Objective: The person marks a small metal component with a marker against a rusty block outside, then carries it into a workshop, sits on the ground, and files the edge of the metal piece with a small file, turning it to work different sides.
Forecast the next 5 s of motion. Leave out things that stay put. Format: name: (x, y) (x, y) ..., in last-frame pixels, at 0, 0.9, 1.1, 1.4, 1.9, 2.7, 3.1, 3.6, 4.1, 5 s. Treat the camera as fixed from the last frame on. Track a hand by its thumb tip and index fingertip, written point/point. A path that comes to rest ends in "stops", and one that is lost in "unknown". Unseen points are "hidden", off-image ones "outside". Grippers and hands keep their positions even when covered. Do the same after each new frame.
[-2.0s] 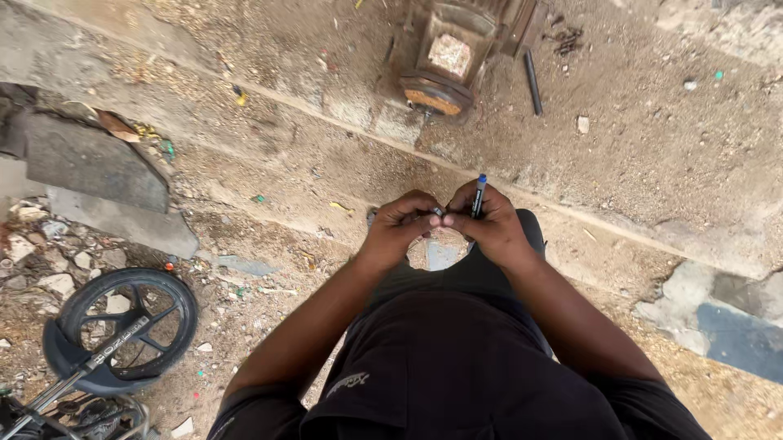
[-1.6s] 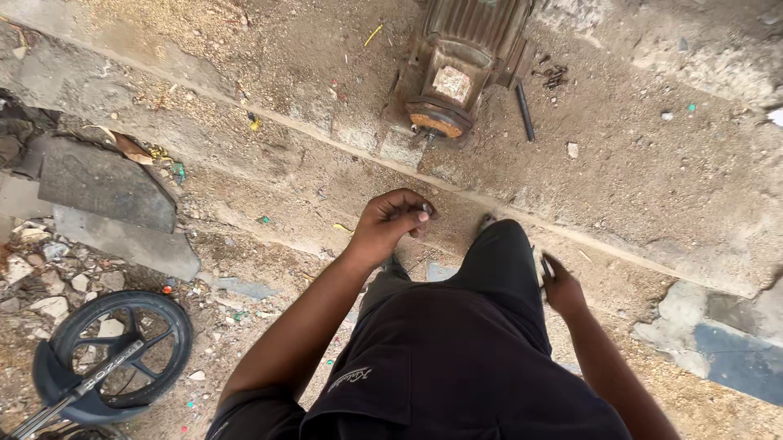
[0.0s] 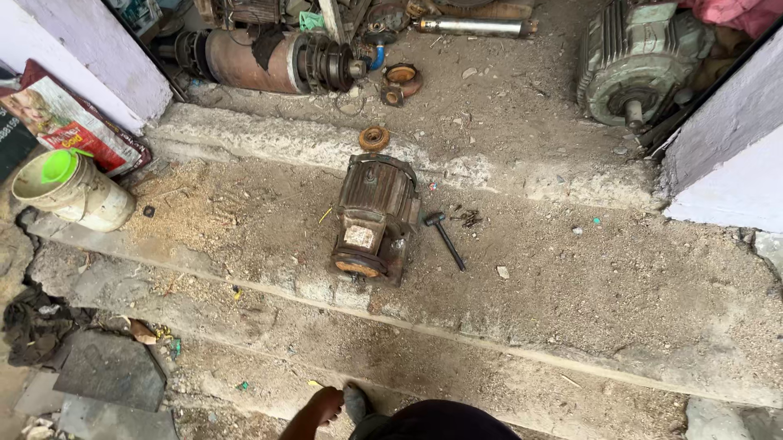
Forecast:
left hand: (354, 390)/(352, 402) (314, 379)/(310, 382) (341, 370)/(335, 368) (363, 353)/(364, 351) (281, 276)/(289, 278) (219, 247)/(227, 255) (205, 197)/(208, 209) (160, 141)/(162, 159) (124, 144)/(145, 136) (144, 24)/(146, 34)

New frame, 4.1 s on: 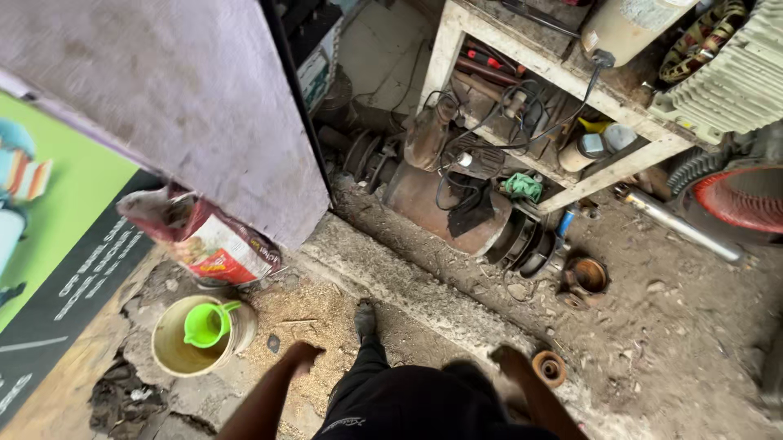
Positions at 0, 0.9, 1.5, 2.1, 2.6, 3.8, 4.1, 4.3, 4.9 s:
left hand: (315, 366)/(330, 341) (365, 196)/(358, 200) (381, 123)/(371, 139) (437, 62)/(430, 73) (475, 48)/(470, 60) (525, 21)/(527, 26) (514, 29)/(514, 28) (462, 56)/(457, 56) (391, 130)/(384, 128)
right hand: (478, 344)/(483, 347) (473, 59)/(482, 35) outside (448, 9)/(452, 0) (454, 7)/outside (452, 20)/(457, 10) (452, 15)/(457, 5) (454, 20)/(457, 10) (397, 14)/(406, 4)

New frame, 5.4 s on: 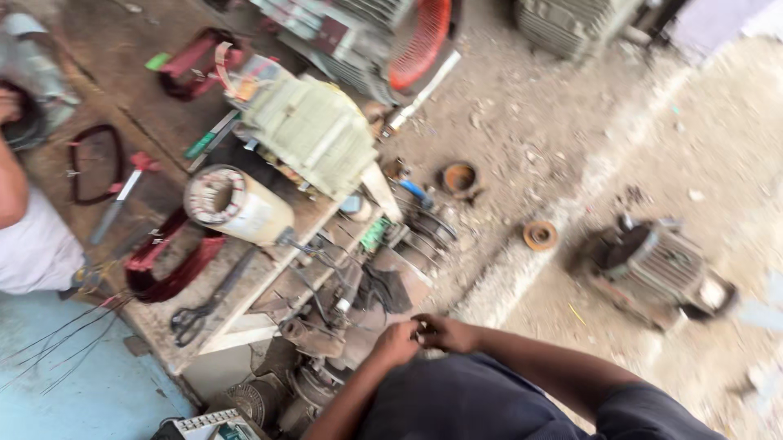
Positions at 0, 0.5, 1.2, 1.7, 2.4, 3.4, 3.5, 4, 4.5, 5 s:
left hand: (424, 337)/(422, 330) (384, 334)/(381, 337) (342, 244)/(349, 248) (405, 224)/(411, 230) (636, 251)/(642, 253) (648, 199)/(652, 201) (637, 189)/(654, 189) (607, 117)/(609, 123) (572, 16)/(563, 35) outside
right hand: (418, 341)/(410, 320) (557, 382)/(559, 376) (592, 362)/(585, 364) (532, 314)/(529, 311) (649, 284)/(651, 281) (642, 230)/(655, 225) (646, 224)/(655, 210) (633, 115)/(629, 108) (576, 11)/(575, 9) outside

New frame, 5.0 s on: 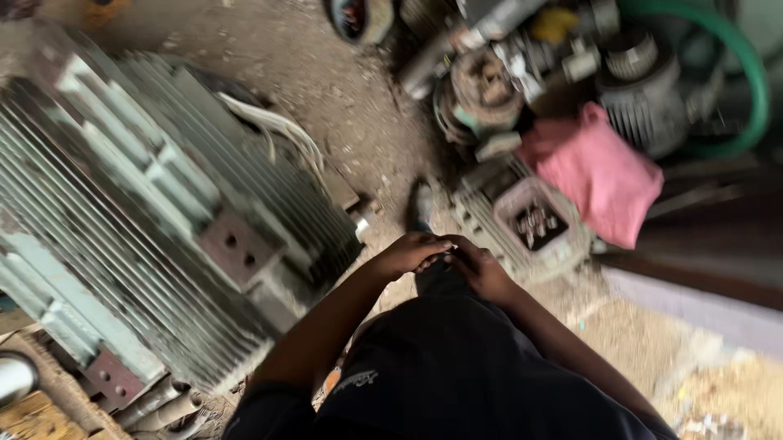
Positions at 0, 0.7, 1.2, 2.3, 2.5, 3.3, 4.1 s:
left hand: (449, 243)/(435, 260) (373, 89)/(378, 96) outside (60, 11)/(79, 32) (71, 31)/(94, 52) (25, 91)/(26, 93) (21, 194)/(20, 204)
right hand: (448, 260)/(444, 239) (379, 89)/(381, 77) outside outside outside (7, 77)/(18, 89) (7, 181)/outside

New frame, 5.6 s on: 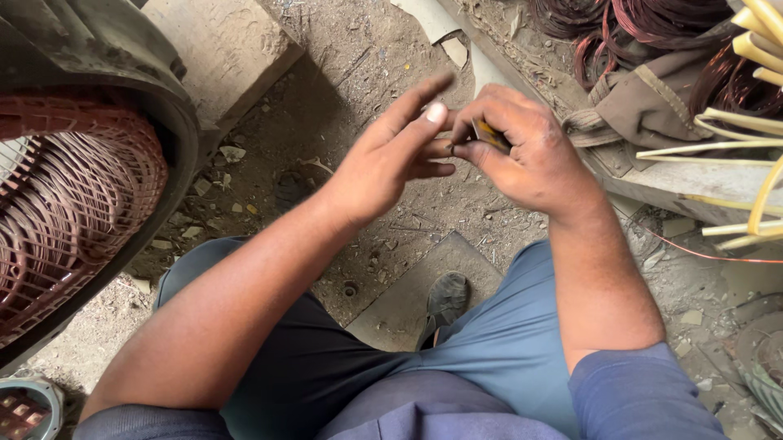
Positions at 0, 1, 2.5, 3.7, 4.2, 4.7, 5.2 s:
small metal piece with blue mark: (450, 144) (441, 131) (471, 109) (461, 115) (453, 111) (444, 99) (467, 121)
yellow hacksaw blade piece: (489, 134) (523, 140) (490, 126) (480, 133) (469, 132) (474, 138) (488, 138)
left hand: (434, 112)/(448, 81) (432, 137)/(430, 122) (464, 115)/(449, 118) (451, 117)/(432, 125) (443, 109)/(432, 119) (437, 100)/(422, 113) (458, 123)/(444, 132)
right hand: (460, 152)/(462, 137) (485, 148)/(486, 114) (490, 144)/(513, 122) (476, 142)/(497, 126) (468, 143)/(485, 125) (471, 151)/(494, 136) (484, 153)/(509, 137)

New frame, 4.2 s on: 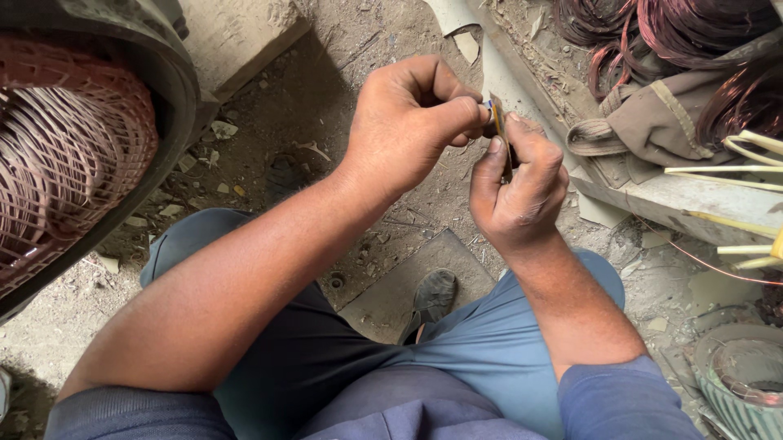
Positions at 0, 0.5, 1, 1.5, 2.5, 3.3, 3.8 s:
small metal piece with blue mark: (487, 106) (482, 92) (502, 118) (500, 104) (499, 110) (490, 90) (485, 77)
yellow hacksaw blade piece: (499, 130) (504, 137) (517, 138) (514, 133) (511, 123) (501, 109) (516, 99)
left hand: (477, 103)/(464, 112) (474, 93)/(457, 105) (492, 119)/(476, 127) (490, 106)/(475, 113) (488, 113)/(467, 111) (483, 101)/(463, 97) (473, 83)/(459, 82)
right hand: (494, 141)/(518, 123) (498, 149)/(527, 136) (509, 153)/(540, 138) (510, 147)/(539, 131) (507, 136)/(532, 117) (503, 130)/(523, 97) (511, 120)/(544, 89)

